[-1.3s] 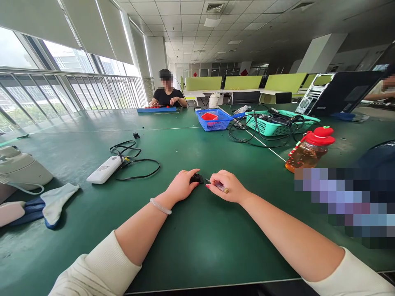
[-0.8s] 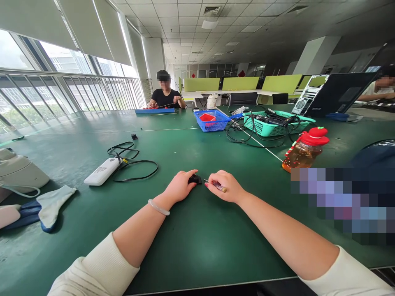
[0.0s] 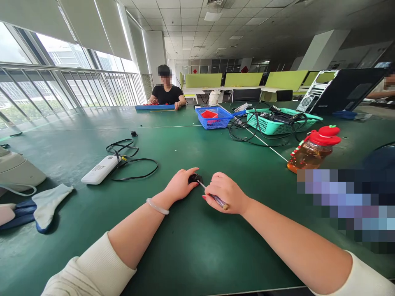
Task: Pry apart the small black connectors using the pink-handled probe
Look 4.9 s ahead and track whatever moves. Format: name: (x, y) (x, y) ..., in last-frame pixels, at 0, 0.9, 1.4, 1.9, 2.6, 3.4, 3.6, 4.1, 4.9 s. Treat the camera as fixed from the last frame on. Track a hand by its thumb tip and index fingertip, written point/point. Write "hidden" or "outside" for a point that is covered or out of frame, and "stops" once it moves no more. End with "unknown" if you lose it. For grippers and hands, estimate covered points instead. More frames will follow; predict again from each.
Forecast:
pink-handled probe: (214, 197) (212, 196) (213, 197) (212, 200) (211, 198) (214, 188) (217, 181) (220, 168) (216, 180)
right hand: (206, 193)/(210, 199) (202, 193)/(205, 196) (204, 194)/(207, 199) (203, 196)/(208, 201) (203, 196)/(207, 199) (206, 185)/(207, 190) (208, 180)/(209, 185) (217, 167)/(212, 168) (211, 176)/(208, 184)

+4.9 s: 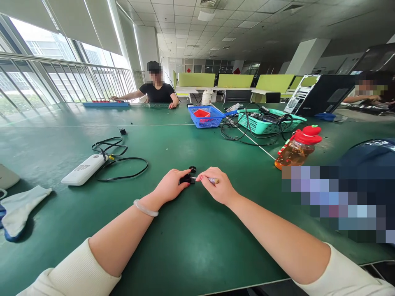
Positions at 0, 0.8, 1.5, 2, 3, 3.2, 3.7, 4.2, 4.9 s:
pink-handled probe: (206, 179) (210, 177) (203, 185) (208, 178) (207, 171) (207, 172) (209, 171) (207, 173) (211, 171)
black connector body: (188, 179) (188, 180) (187, 179) (187, 180) (185, 178) (185, 178) (180, 174) (182, 180) (182, 187)
small black connector insert: (193, 169) (193, 169) (193, 169) (193, 169) (193, 169) (193, 169) (193, 169) (187, 177) (185, 185)
left hand: (188, 183)/(192, 171) (188, 184)/(190, 170) (188, 185)/(191, 168) (188, 184)/(190, 164) (177, 176)/(179, 175) (177, 174)/(181, 173) (183, 178)/(184, 172) (190, 183)/(189, 172) (186, 188)/(186, 186)
right hand: (201, 175)/(198, 184) (204, 172)/(200, 182) (196, 182)/(195, 191) (202, 174)/(198, 181) (204, 171)/(200, 170) (204, 172)/(199, 171) (206, 169)/(202, 172) (206, 165)/(202, 173) (212, 161)/(207, 171)

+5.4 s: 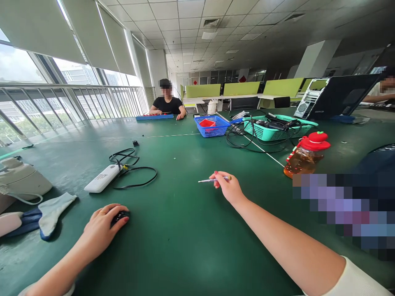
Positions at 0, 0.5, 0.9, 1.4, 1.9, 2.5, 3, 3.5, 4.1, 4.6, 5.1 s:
black connector body: (120, 216) (106, 219) (106, 219) (106, 219) (106, 219) (106, 219) (106, 219) (106, 219) (107, 222) (143, 221) (196, 187)
small black connector insert: (126, 214) (95, 210) (97, 208) hidden hidden hidden hidden hidden hidden hidden hidden
black connector frame: hidden (94, 227) (94, 227) (94, 227) (94, 227) (87, 226) (81, 226) (93, 213) (103, 220) (142, 223) hidden
left hand: (127, 215)/(128, 211) (98, 211)/(99, 203) (96, 211)/(100, 203) (108, 216)/(113, 206) (90, 213)/(97, 210) (92, 219)/(91, 219) (91, 219)/(83, 216) (96, 215)/(96, 201) (112, 221)/(114, 208) (143, 229)/(149, 213) (197, 190)/(201, 184)
right hand: (214, 171)/(210, 181) (214, 171)/(210, 180) (213, 172)/(210, 181) (213, 173)/(210, 182) (212, 173)/(209, 182) (212, 173)/(209, 182) (212, 174)/(208, 182) (212, 173)/(209, 183) (212, 173)/(208, 183) (210, 176)/(207, 185) (208, 180)/(205, 178)

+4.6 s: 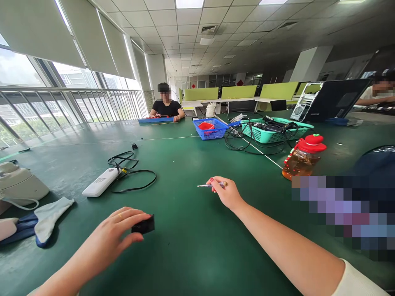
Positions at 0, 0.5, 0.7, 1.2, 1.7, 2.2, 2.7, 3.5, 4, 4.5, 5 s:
pink-handled probe: (212, 185) (213, 180) (213, 182) (206, 213) (204, 214) (206, 206) (211, 189) (208, 197) (214, 183) (213, 188) (208, 203)
black connector body: (144, 225) (197, 190) (194, 190) stops
left hand: (144, 234)/(149, 217) (198, 193)/(201, 187) (196, 193)/(199, 183) (195, 195)/(196, 182) stops
right hand: (210, 178)/(207, 187) (208, 182)/(205, 181) (209, 182)/(207, 184) (196, 215)/(202, 215) (196, 212)/(201, 215) (198, 204)/(202, 209) (203, 185)/(207, 194) (203, 196)/(204, 198) (207, 184)/(208, 186) (205, 187)/(206, 190) (205, 202)/(204, 204)

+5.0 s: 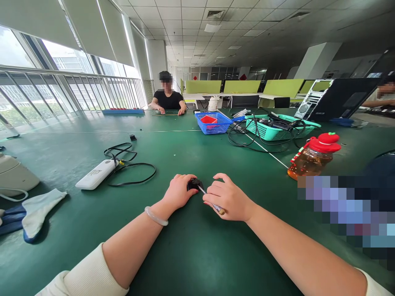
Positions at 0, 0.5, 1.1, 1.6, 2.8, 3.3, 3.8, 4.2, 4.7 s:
pink-handled probe: (211, 201) (212, 199) (211, 203) (214, 191) (221, 181) (220, 183) (211, 198) (218, 189) (216, 186)
left hand: (195, 189)/(197, 179) (195, 189)/(197, 181) (195, 190)/(197, 181) (196, 189)/(196, 178) (199, 194)/(201, 181) stops
right hand: (208, 200)/(207, 202) (207, 197)/(206, 200) (205, 200)/(204, 203) (208, 188)/(206, 191) (212, 179)/(214, 186) (212, 181)/(215, 191) (203, 196)/(204, 201) (210, 185)/(211, 192) (208, 183)/(209, 190)

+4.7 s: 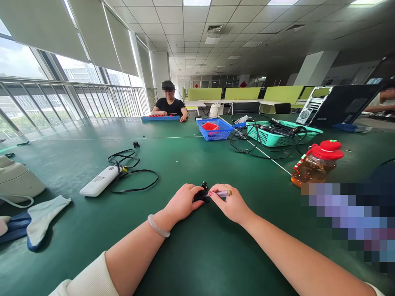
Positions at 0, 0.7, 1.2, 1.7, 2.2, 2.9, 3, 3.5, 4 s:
pink-handled probe: (219, 193) (230, 186) (228, 181) (225, 185) stops
black connector body: (201, 196) (202, 191) (199, 194) (196, 193) (197, 195) (190, 208) (173, 216) (100, 224) (99, 233)
small black connector insert: (204, 185) (204, 185) (204, 185) (204, 185) (203, 191) (195, 211) (180, 218) (110, 222) hidden
left hand: (203, 202)/(204, 190) (200, 193)/(206, 184) (188, 190)/(192, 188) (198, 196)/(200, 190) (203, 200)/(203, 187) (194, 211)/(194, 208) (180, 219)/(179, 216) (110, 223)/(110, 218) (95, 237)/(103, 222)
right hand: (211, 191)/(211, 198) (223, 181)/(220, 187) (223, 178)/(221, 183) (219, 182)/(217, 186) (222, 181)/(220, 187) stops

